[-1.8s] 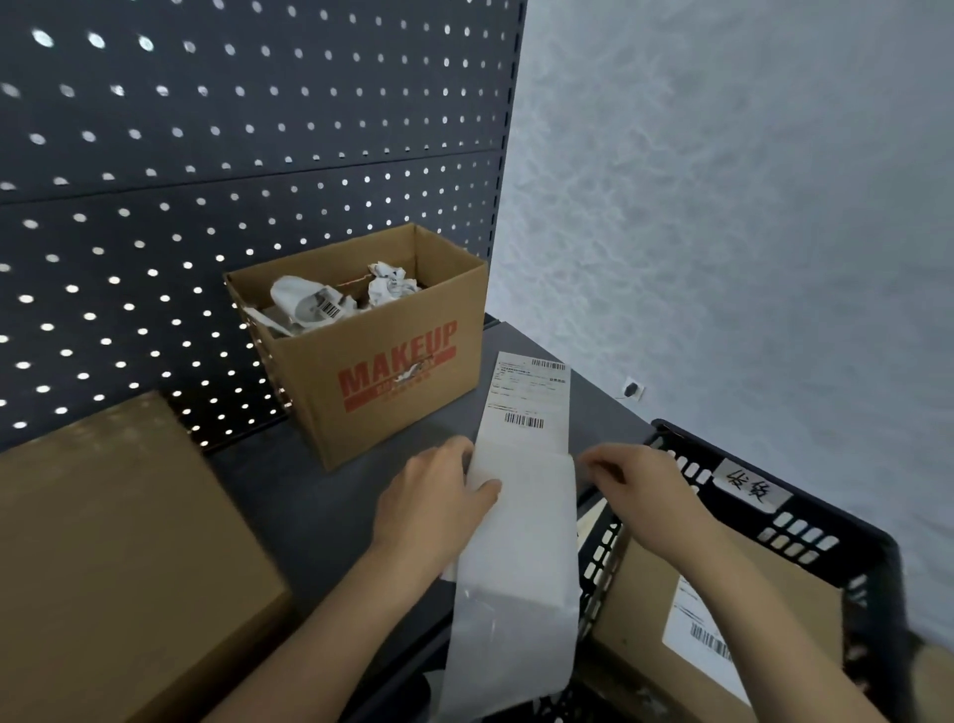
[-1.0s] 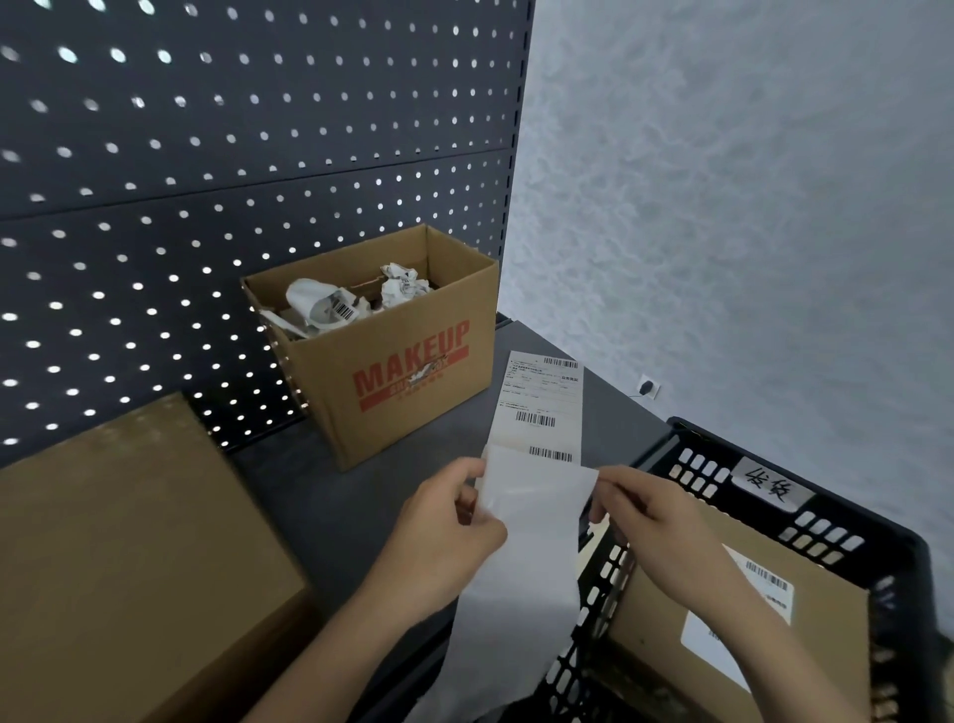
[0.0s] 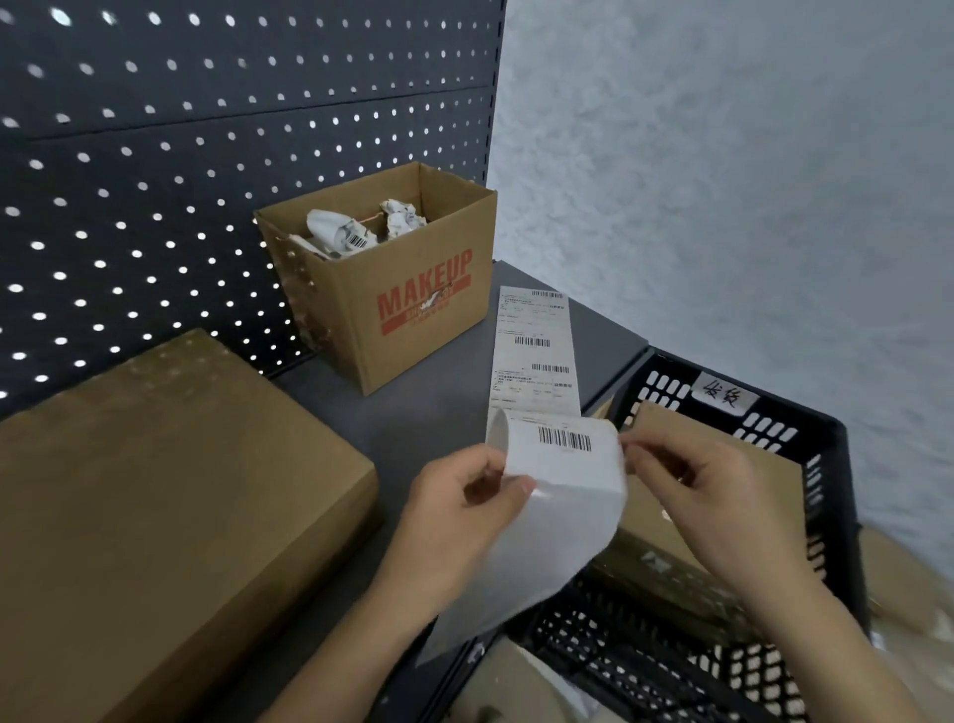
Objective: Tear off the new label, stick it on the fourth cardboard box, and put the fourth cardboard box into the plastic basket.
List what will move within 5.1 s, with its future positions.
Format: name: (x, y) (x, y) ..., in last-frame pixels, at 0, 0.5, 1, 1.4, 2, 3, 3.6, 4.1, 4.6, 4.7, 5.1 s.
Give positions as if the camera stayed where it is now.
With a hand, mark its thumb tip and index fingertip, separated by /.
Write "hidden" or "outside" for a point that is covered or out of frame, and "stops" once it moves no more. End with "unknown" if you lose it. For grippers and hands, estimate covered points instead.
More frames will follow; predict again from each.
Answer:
long strip of labels on backing paper: (534, 455) (577, 474) (615, 499) (621, 500) (614, 490) (615, 484) (602, 505) (581, 513) (564, 500) (571, 499) (371, 420)
white shipping label: (559, 441) (589, 453) (608, 457) (610, 455) (605, 454) (604, 456) (628, 473) (637, 432) (644, 349) (635, 326) (555, 403)
left hand: (530, 478)/(527, 488) (573, 507)/(574, 494) (600, 508)/(605, 524) (597, 514)/(624, 546) (591, 498)/(615, 507) (562, 510)/(558, 526) (554, 501)/(520, 520) (512, 546)/(515, 532) (486, 575)/(480, 565) (499, 558)/(473, 555) (520, 391)/(538, 415)
right hand: (627, 453)/(607, 448) (592, 493)/(587, 484) (620, 499)/(614, 487) (619, 492)/(616, 484) (618, 483)/(616, 482) (646, 436)/(642, 450) (659, 427)/(652, 439) (683, 351)/(676, 361) (718, 281)/(709, 290) (709, 284)/(700, 293) (608, 410)/(597, 419)

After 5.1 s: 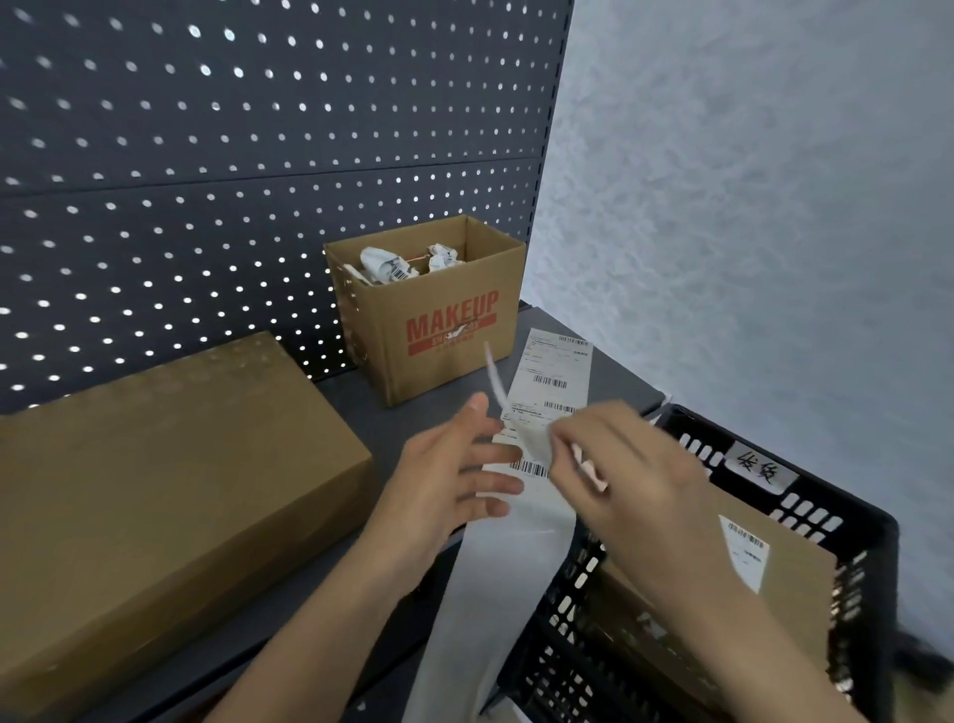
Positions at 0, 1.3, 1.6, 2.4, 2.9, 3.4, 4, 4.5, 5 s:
white shipping label: (522, 417) (141, 414) (126, 421) (135, 404) (151, 409) (153, 428) (152, 429) (163, 433) (159, 438)
left hand: (491, 402)/(516, 432) (96, 434)/(114, 404) (83, 445)/(101, 414) (88, 452)/(59, 365) (79, 446)/(84, 443) (92, 464)/(88, 459) (129, 493)/(102, 466) (133, 494)/(107, 451) (134, 495)/(91, 438)
right hand: (566, 429)/(559, 438) (260, 389)/(229, 387) (206, 405)/(179, 417) (215, 389)/(206, 404) (223, 393)/(215, 409) (220, 410)/(204, 421) (221, 416)/(212, 425) (227, 422)/(241, 433) (225, 414)/(211, 392)

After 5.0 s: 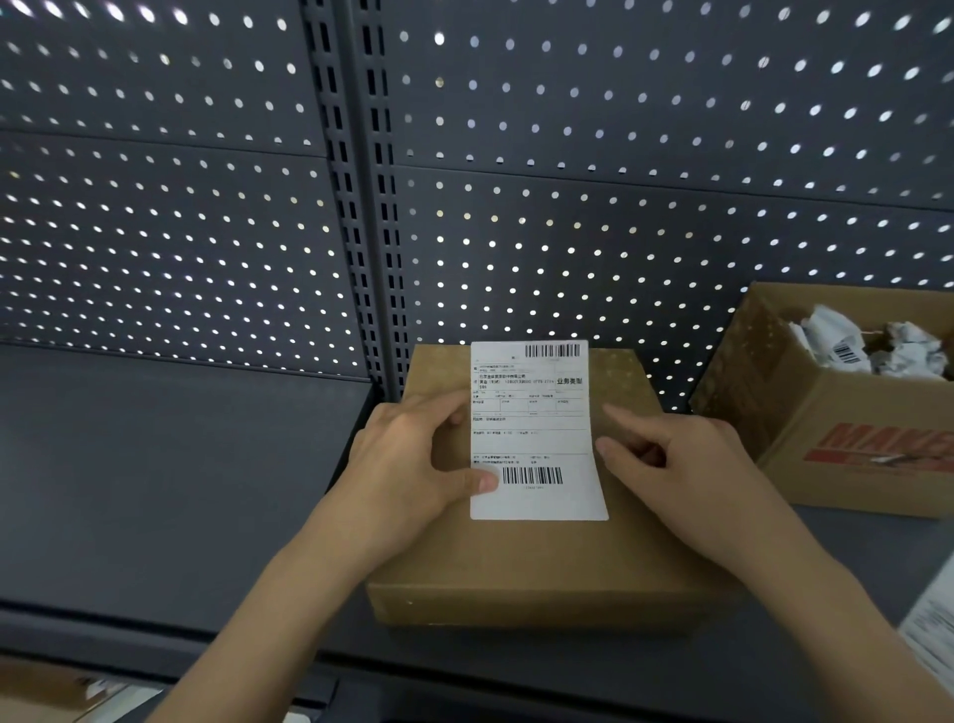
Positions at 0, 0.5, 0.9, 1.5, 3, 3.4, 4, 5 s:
left hand: (498, 475)/(489, 406) (523, 484)/(494, 442) (514, 423)/(494, 393) (494, 349)/(481, 349) (511, 367)/(475, 347) (508, 365)/(470, 345) (481, 349)/(469, 342) (472, 418)/(451, 355)
right hand: (599, 443)/(586, 407) (561, 493)/(571, 491) (558, 427)/(580, 427) (540, 353)/(561, 354) (515, 381)/(567, 375) (522, 368)/(567, 374) (559, 345)/(579, 356) (580, 424)/(595, 418)

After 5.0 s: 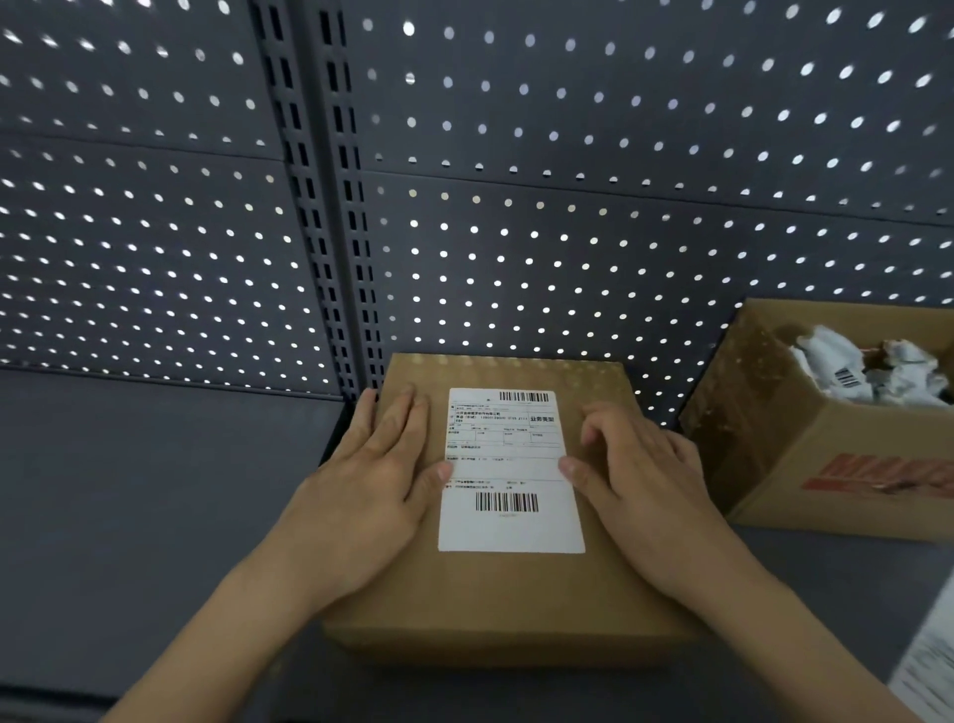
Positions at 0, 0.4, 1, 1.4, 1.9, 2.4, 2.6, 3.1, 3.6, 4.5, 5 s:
flat sealed cardboard box: (510, 504) (510, 504) (510, 504) (510, 504) (510, 504) (508, 509) (506, 532) outside outside outside outside
left hand: (450, 454)/(427, 380) (506, 522)/(435, 395) (468, 430)/(445, 360) (465, 379)/(449, 357) (460, 374)/(450, 354) (422, 428)/(412, 417) (416, 443)/(410, 434) (589, 573)/(575, 496) outside outside outside
right hand: (568, 456)/(585, 450) (522, 513)/(557, 472) (542, 442)/(583, 396) (524, 381)/(569, 366) (552, 366)/(572, 364) (596, 445)/(613, 477) (616, 469)/(633, 518) outside unknown

